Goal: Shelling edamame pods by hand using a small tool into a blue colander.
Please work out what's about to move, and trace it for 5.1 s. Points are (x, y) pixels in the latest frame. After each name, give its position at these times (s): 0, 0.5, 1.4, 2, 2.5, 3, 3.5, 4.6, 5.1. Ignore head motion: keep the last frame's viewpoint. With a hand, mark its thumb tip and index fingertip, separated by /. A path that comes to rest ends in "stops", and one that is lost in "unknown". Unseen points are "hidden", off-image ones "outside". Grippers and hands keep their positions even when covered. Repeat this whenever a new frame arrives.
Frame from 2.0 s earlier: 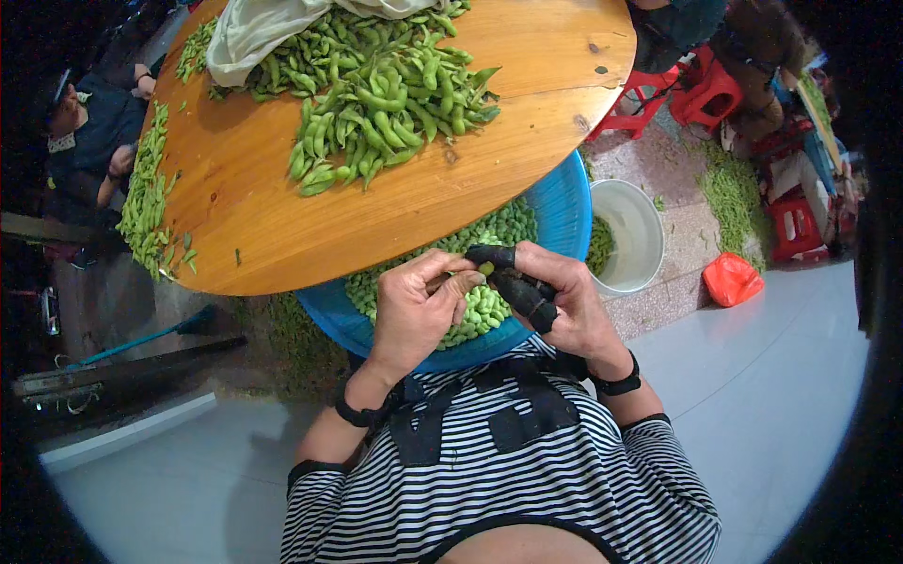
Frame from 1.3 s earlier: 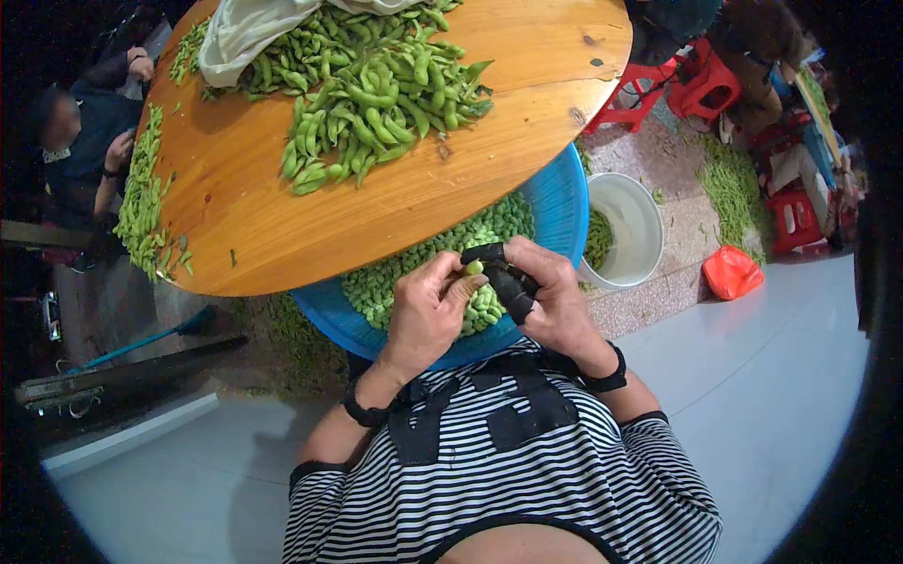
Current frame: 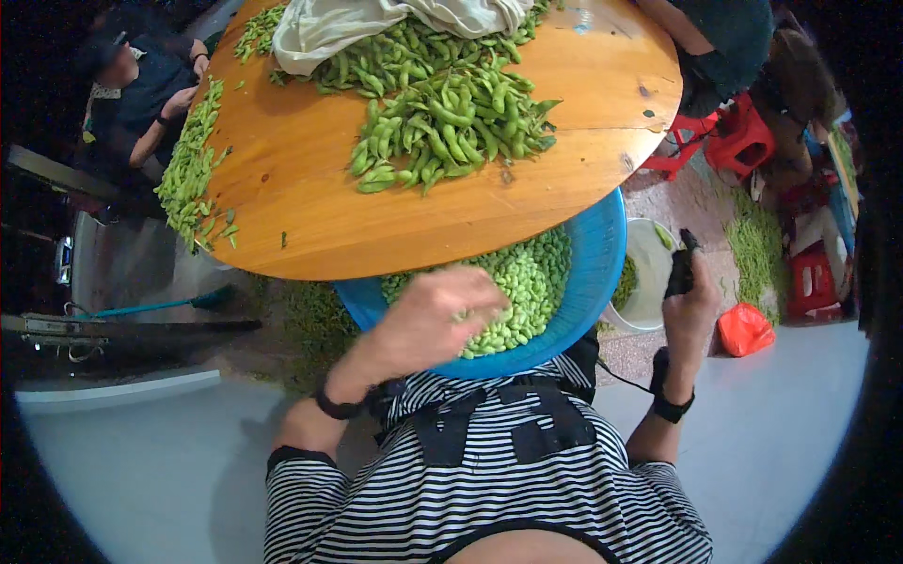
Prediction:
green edamame pod: hidden (391, 171) (517, 300) (553, 276) hidden hidden hidden hidden hidden
green edamame pod: hidden hidden hidden hidden hidden (363, 194) (256, 178) hidden hidden
left hand: (489, 310)/(501, 302) (390, 176)/(394, 159) (514, 296)/(515, 296) (466, 295)/(457, 296) (428, 236)/(434, 219) (368, 200)/(361, 196) (262, 185)/(259, 166) (513, 279)/(514, 286) (508, 280)/(513, 291)
right hand: (681, 272)/(685, 243) (622, 278)/(626, 256) (542, 316)/(534, 306) (567, 309)/(562, 278) (656, 256)/(664, 230) (656, 261)/(664, 245) (657, 262)/(662, 248) (543, 313)/(535, 288) (548, 308)/(536, 292)

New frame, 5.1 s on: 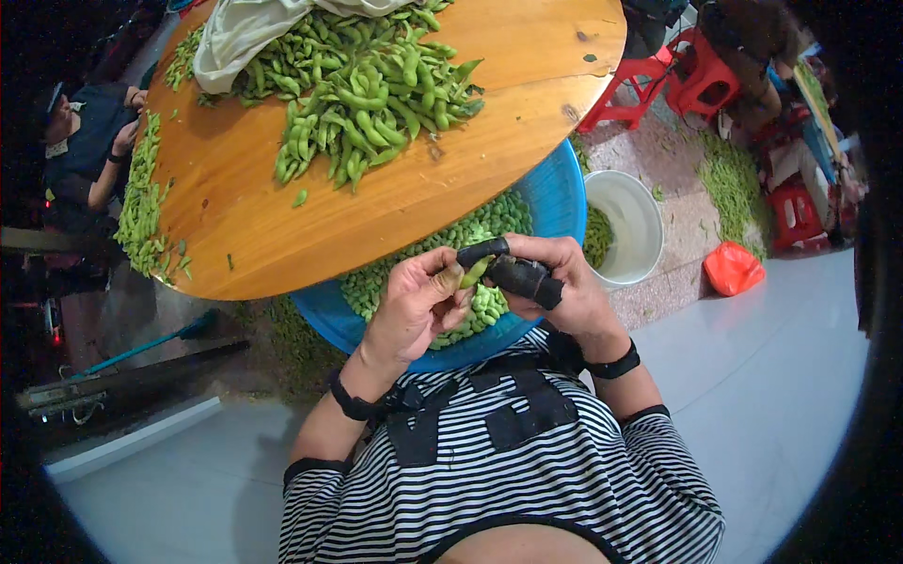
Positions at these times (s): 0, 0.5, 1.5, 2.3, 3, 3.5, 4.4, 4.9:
green edamame pod: (476, 272) (472, 269) (457, 267) (649, 200) hidden hidden hidden hidden
short edamame pod: (299, 199) (299, 199) (299, 199) (299, 199) (474, 259) (480, 266) (498, 262) (625, 205)
left hand: (457, 263)/(465, 273) (471, 279)/(461, 271) (454, 268)/(462, 262) (308, 224)/(307, 217) (475, 266)/(472, 265) (479, 267)/(476, 271) (430, 279)/(430, 285) (303, 170)/(298, 163)
right hand: (506, 286)/(489, 271) (494, 289)/(487, 268) (491, 301)/(479, 263) (669, 231)/(665, 197) (498, 287)/(492, 258) (500, 291)/(490, 261) (506, 284)/(493, 252) (645, 206)/(648, 185)

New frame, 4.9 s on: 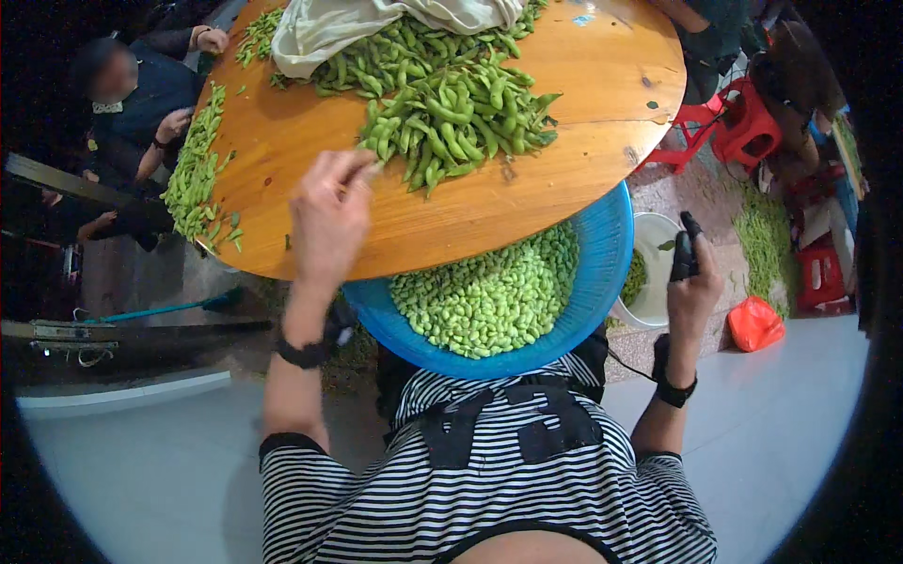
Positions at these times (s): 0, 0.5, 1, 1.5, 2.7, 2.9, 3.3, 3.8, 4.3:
green edamame pod: hidden (402, 211) (520, 285) (516, 305) (592, 253) (681, 237) hidden hidden hidden
green edamame pod: hidden hidden hidden hidden hidden hidden (338, 193) (527, 271) (530, 296)
left hand: (375, 170)/(370, 162) (406, 216)/(395, 215) (516, 296)/(507, 289) (514, 310)/(519, 272) (491, 277)/(490, 243) (354, 171)/(347, 164) (335, 196)/(323, 192) (525, 285)/(509, 279) (517, 301)/(506, 298)
right hand: (683, 248)/(687, 229) (610, 268)/(605, 252) (539, 322)/(535, 310) (533, 330)/(526, 303) (596, 270)/(606, 246) (691, 248)/(699, 222) (666, 260)/(665, 241) (539, 305)/(536, 279) (555, 314)/(546, 303)

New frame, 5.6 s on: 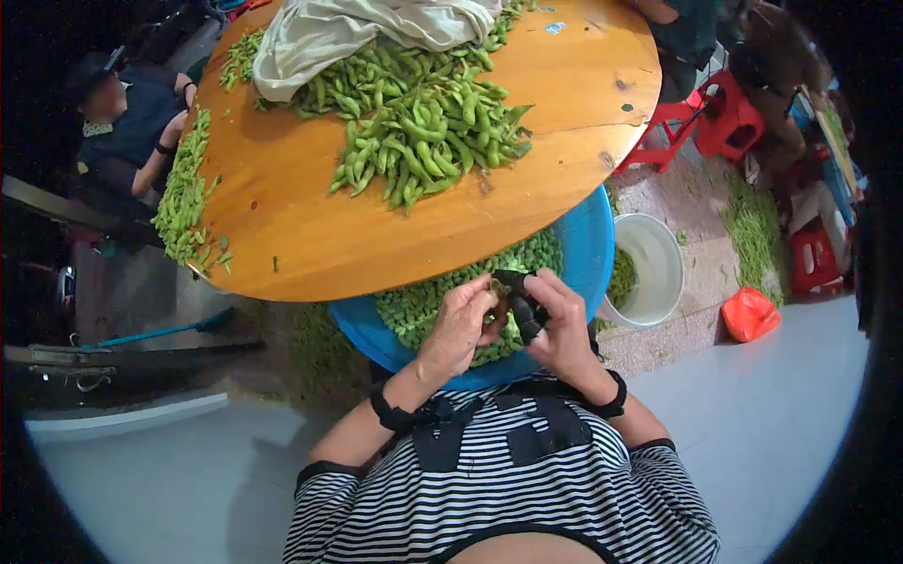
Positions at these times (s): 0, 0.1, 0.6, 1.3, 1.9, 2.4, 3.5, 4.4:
green edamame pod: hidden hidden hidden hidden (341, 187) (434, 229) (522, 293) (497, 289)
left hand: (493, 293)/(507, 295) (493, 292)/(504, 294) (494, 303)/(508, 295) (354, 170)/(351, 156) (348, 190)/(339, 182) (420, 239)/(422, 227) (512, 301)/(510, 294) (498, 294)/(519, 273)
right hand: (524, 318)/(521, 289) (525, 315)/(520, 289) (527, 316)/(522, 290) (662, 268)/(664, 239) (623, 267)/(621, 243) (554, 284)/(544, 255) (537, 319)/(530, 307) (525, 336)/(518, 293)

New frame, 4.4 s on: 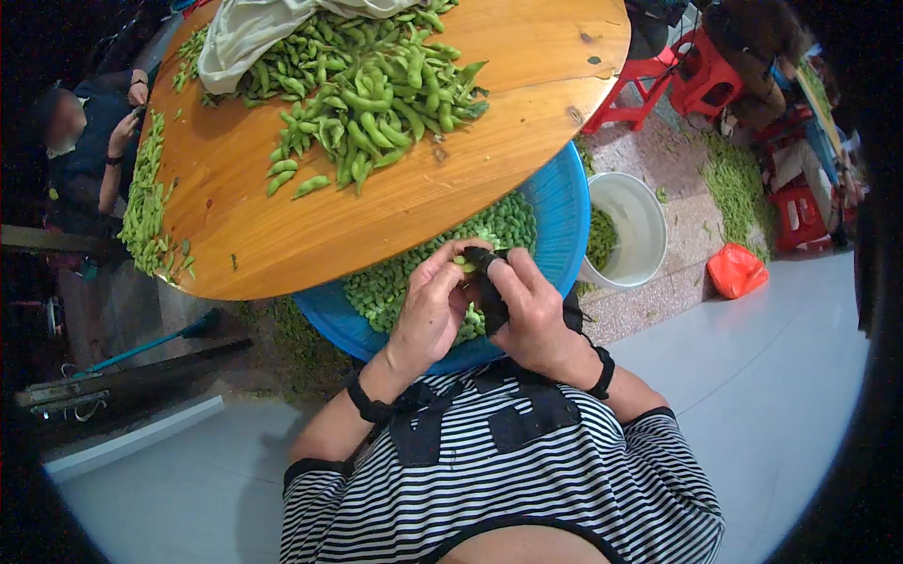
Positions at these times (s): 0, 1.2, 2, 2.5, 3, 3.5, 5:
blue plastic colander: (446, 262) (446, 262) (446, 262) (459, 260) (461, 257) (473, 253) (468, 250)
green edamame pod: (464, 264) (488, 299) hidden hidden hidden hidden hidden
left hand: (466, 269)/(487, 244) (474, 306)/(499, 282) (407, 271)/(418, 241) (383, 298)/(391, 278) (313, 299)/(306, 288) (372, 313)/(373, 284) (440, 260)/(445, 246)
right hand: (500, 310)/(487, 266) (517, 314)/(519, 295) (649, 237)/(651, 205) (588, 227)/(591, 221) (598, 257)/(597, 252) (596, 251)/(593, 249) (584, 259)/(584, 247)

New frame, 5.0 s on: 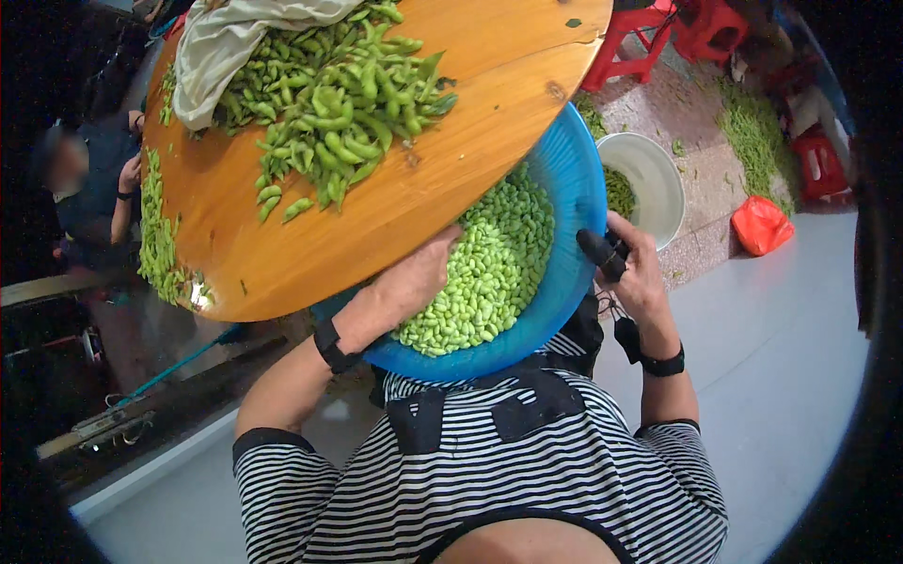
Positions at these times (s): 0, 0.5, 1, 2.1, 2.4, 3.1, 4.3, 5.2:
blue plastic colander: (459, 251) (438, 277) (405, 291) stops
green edamame pod: hidden (412, 303) (431, 293) (454, 282) (457, 292) (454, 255) (464, 261) hidden
green edamame pod: (296, 209) (296, 209) (296, 209) (296, 209) (296, 209) (296, 209) (296, 209) (313, 217)
left hand: (441, 253)/(446, 237) (419, 308)/(421, 291) (451, 299)/(458, 283) (453, 287)/(451, 289) (442, 290)/(444, 288) (448, 258)/(463, 263) (462, 262)/(478, 254) (320, 223)/(320, 210)
right hand: (586, 246)/(588, 230) (594, 220)/(586, 197) (550, 269)/(534, 231) (486, 297)/(482, 279) (483, 299)/(471, 284) (486, 277)/(478, 268) (505, 284)/(490, 256) (582, 226)/(572, 192)

